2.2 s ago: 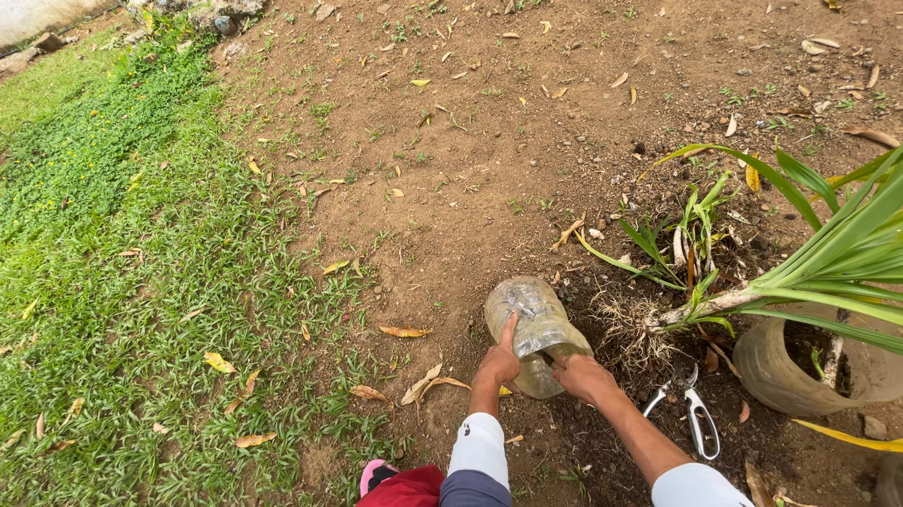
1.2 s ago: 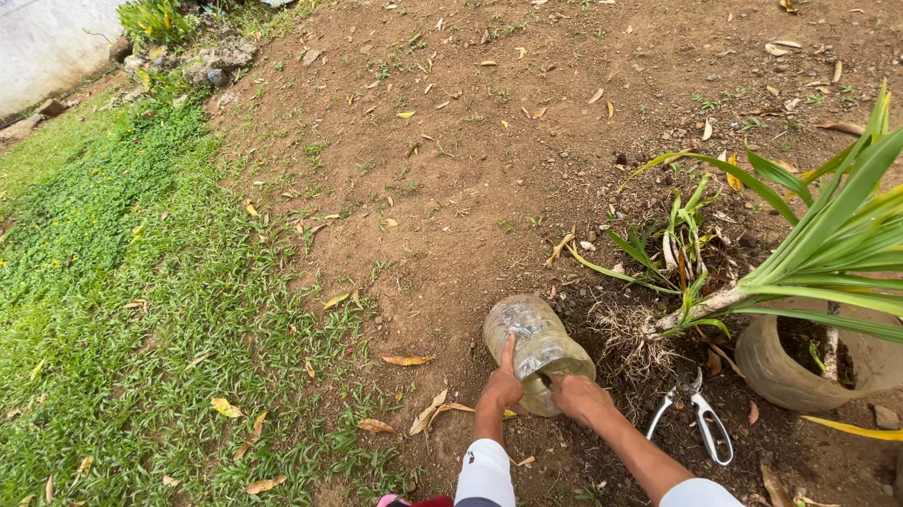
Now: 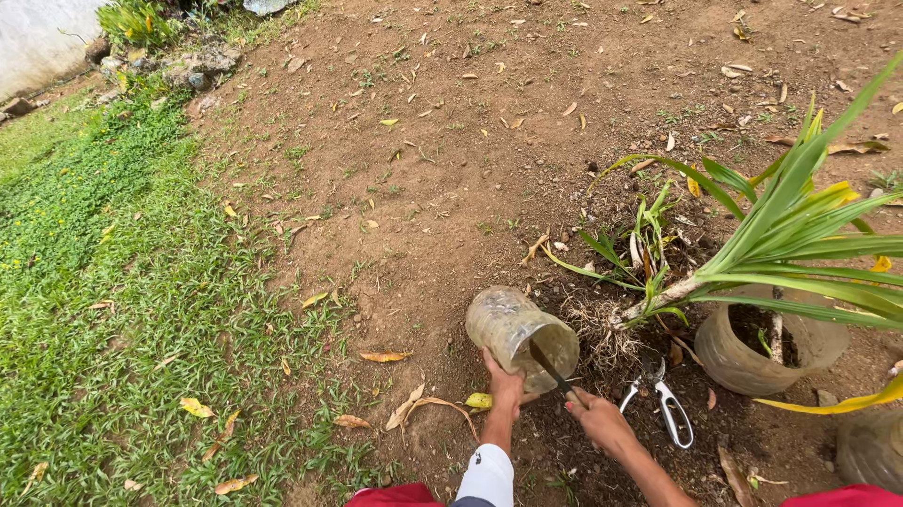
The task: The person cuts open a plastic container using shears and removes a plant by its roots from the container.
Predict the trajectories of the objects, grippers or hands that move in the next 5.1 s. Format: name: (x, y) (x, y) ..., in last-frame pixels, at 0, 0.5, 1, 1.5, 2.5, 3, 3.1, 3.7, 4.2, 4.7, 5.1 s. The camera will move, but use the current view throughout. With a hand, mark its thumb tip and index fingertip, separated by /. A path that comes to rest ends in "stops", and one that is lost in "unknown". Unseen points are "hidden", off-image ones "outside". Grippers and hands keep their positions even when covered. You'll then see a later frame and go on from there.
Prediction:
empty cut-off plastic jug: (522, 339) (513, 361) (532, 355) (535, 345) (537, 345) (535, 343) (535, 343) (536, 341) (534, 337) (528, 329) (540, 341)
dark-bladed knife: (556, 375) (546, 412) (576, 394) (590, 364) (574, 351) (568, 361) (577, 348) (570, 358) (577, 349) (567, 353) (568, 364)
left hand: (523, 373)/(484, 351) (508, 363)/(489, 349) (556, 381)/(527, 332) (571, 353)/(538, 319) (575, 360)/(541, 321) (568, 353)/(536, 318) (569, 348)/(534, 316) (567, 341)/(533, 312) (544, 374)/(517, 317) (507, 366)/(484, 339) (522, 374)/(516, 325)
right hand: (571, 407)/(574, 398) (564, 429)/(558, 413) (594, 418)/(587, 397) (610, 382)/(599, 358) (583, 370)/(592, 369) (591, 370)/(601, 374) (601, 359)/(598, 351) (590, 358)/(588, 356) (599, 359)/(597, 356) (587, 361)/(579, 350) (591, 369)/(590, 366)

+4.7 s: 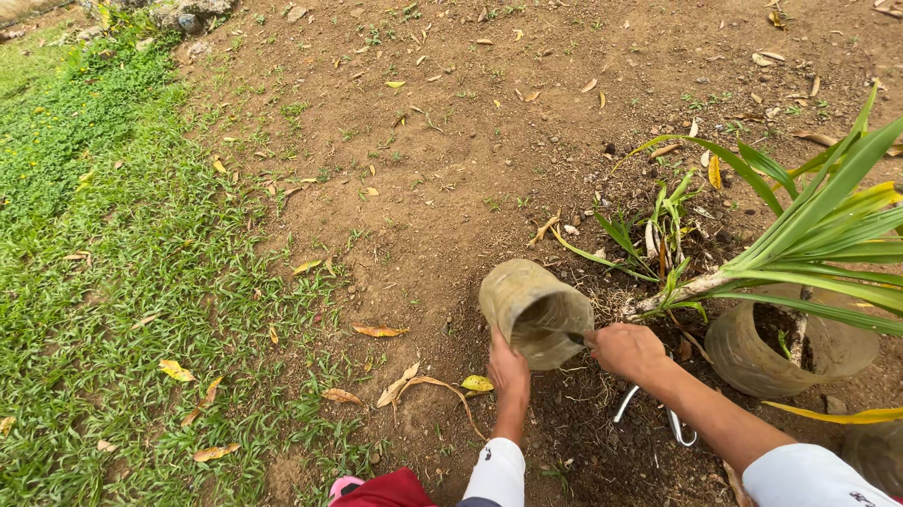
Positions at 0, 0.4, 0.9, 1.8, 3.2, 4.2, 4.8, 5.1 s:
empty cut-off plastic jug: (536, 313) (549, 325) stops
left hand: (512, 349)/(489, 320) (527, 358)/(525, 308) (526, 360)/(531, 310) (529, 373)/(525, 315) (536, 374)/(526, 316) (534, 368)/(526, 311) (537, 370)/(526, 309) (529, 372)/(524, 311)
right hand: (598, 350)/(590, 337) (602, 358)/(600, 355) (607, 358)/(614, 348) (604, 350)/(604, 351) (591, 357)/(594, 361) (599, 347)/(598, 338) (598, 348)/(599, 345) (602, 351)/(606, 354)

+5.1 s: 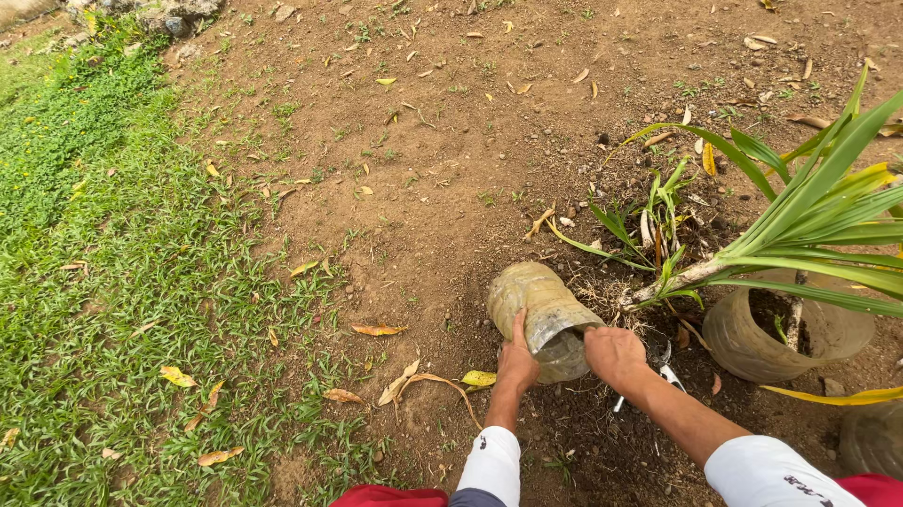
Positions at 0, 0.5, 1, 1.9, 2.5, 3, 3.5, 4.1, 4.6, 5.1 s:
right hand: (598, 345)/(602, 348) (591, 352)/(591, 353) (593, 343)/(598, 352) (588, 348)/(589, 340) (583, 345)/(588, 347) (585, 352)/(588, 354) (588, 344)/(593, 349) (589, 346)/(589, 349) (604, 327)/(615, 331) (609, 325)/(611, 319)

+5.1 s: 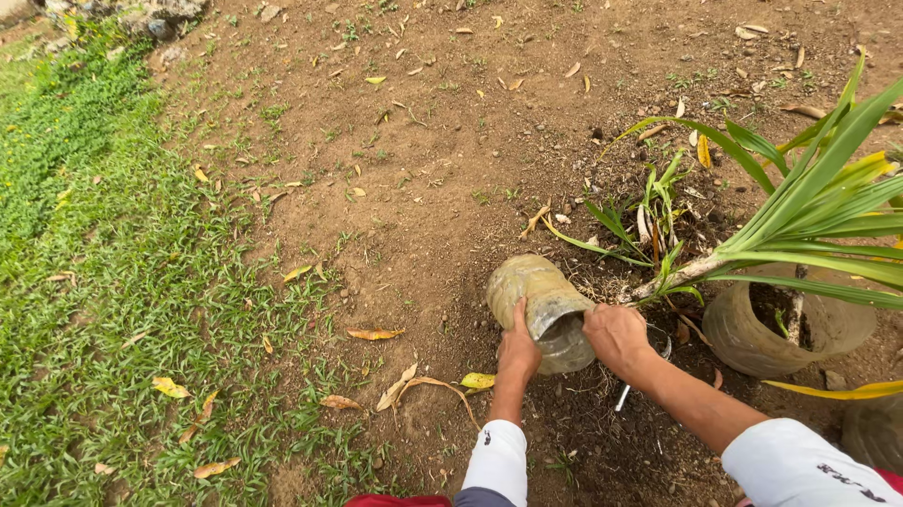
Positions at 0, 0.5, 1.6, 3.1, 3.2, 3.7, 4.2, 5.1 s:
empty cut-off plastic jug: (542, 311) (519, 256) (576, 248) (554, 347) (555, 346) (554, 346) (555, 351) (540, 352)
dark-bladed knife: (577, 317) (563, 326) (624, 337) (584, 347) (578, 353) (557, 365) (562, 357) (531, 367)
left hand: (527, 355)/(519, 301) (509, 327)/(515, 269) (531, 312)/(580, 280) (528, 386)/(510, 328) (528, 389)/(514, 329) (521, 385)/(512, 326) (524, 397)/(516, 331) (496, 380)/(491, 337)
right hand: (608, 325)/(610, 319) (571, 342)/(571, 331) (631, 341)/(623, 339) (615, 367)/(595, 340) (611, 376)/(592, 347) (584, 377)/(582, 374) (583, 375)/(583, 372) (549, 388)/(540, 374)

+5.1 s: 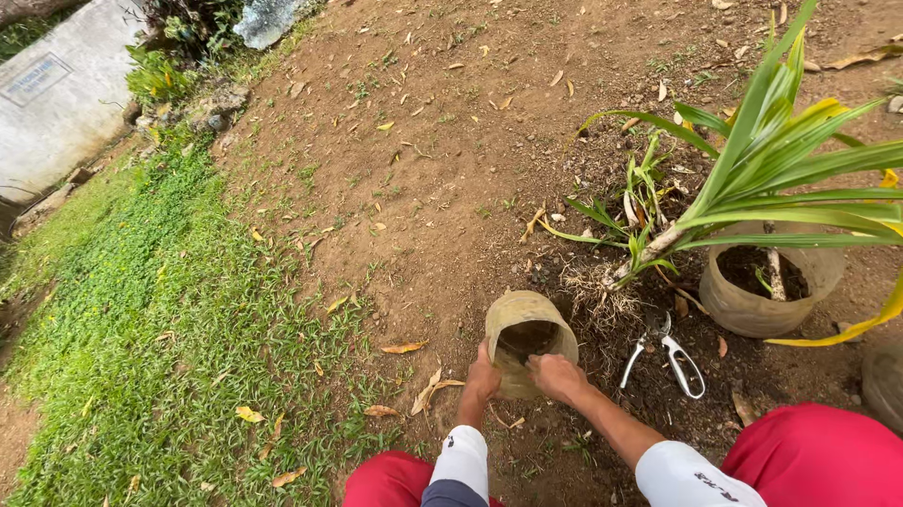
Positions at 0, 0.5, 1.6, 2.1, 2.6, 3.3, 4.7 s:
dark-bladed knife: (521, 355) (523, 351) (510, 335) (516, 337) (518, 334) (524, 347) (535, 317)
right hand: (539, 371)/(532, 361) (536, 364)/(542, 364) (516, 347)/(523, 336) (526, 345)/(520, 332) (528, 346)/(523, 331) (539, 344)/(548, 350) (546, 330)/(552, 324)

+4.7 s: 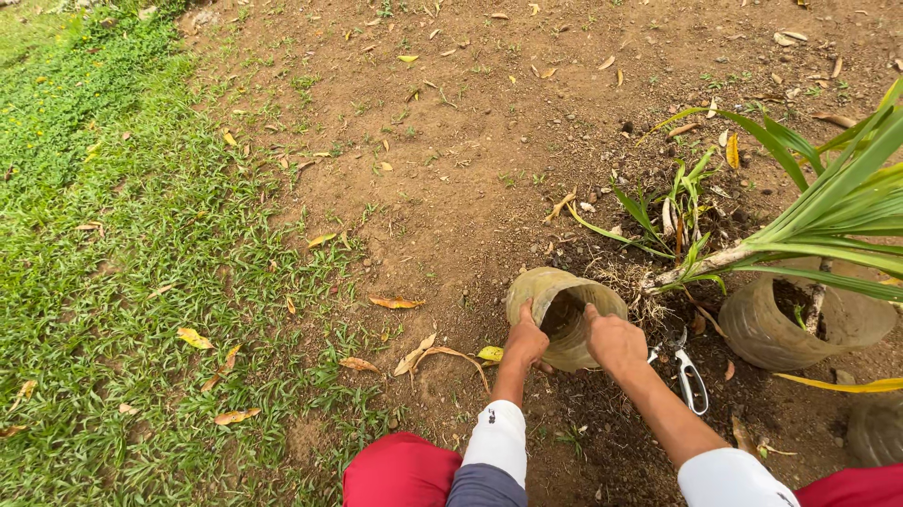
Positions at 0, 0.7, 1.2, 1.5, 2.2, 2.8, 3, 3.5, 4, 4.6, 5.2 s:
empty cut-off plastic jug: (566, 317) (558, 313) (564, 311) (570, 313) (586, 320) stops
dark-bladed knife: (578, 306) (556, 306) (566, 308) (593, 305) (593, 339) (598, 328) (589, 338) (595, 329) (594, 334) (599, 321) (590, 337)
left hand: (535, 348)/(525, 297) (525, 339)/(508, 298) (530, 340)/(517, 295) (536, 340)/(526, 296) (569, 360)/(548, 302) stops
right hand: (592, 322)/(593, 316) (583, 325)/(570, 307) (590, 335)/(584, 320) (601, 333)/(604, 329) (598, 357)/(600, 353) (599, 350)/(603, 335) (597, 358)/(598, 349) (603, 352)/(602, 352) (609, 355)/(607, 344) (613, 341)/(613, 340) (616, 344)/(619, 351)

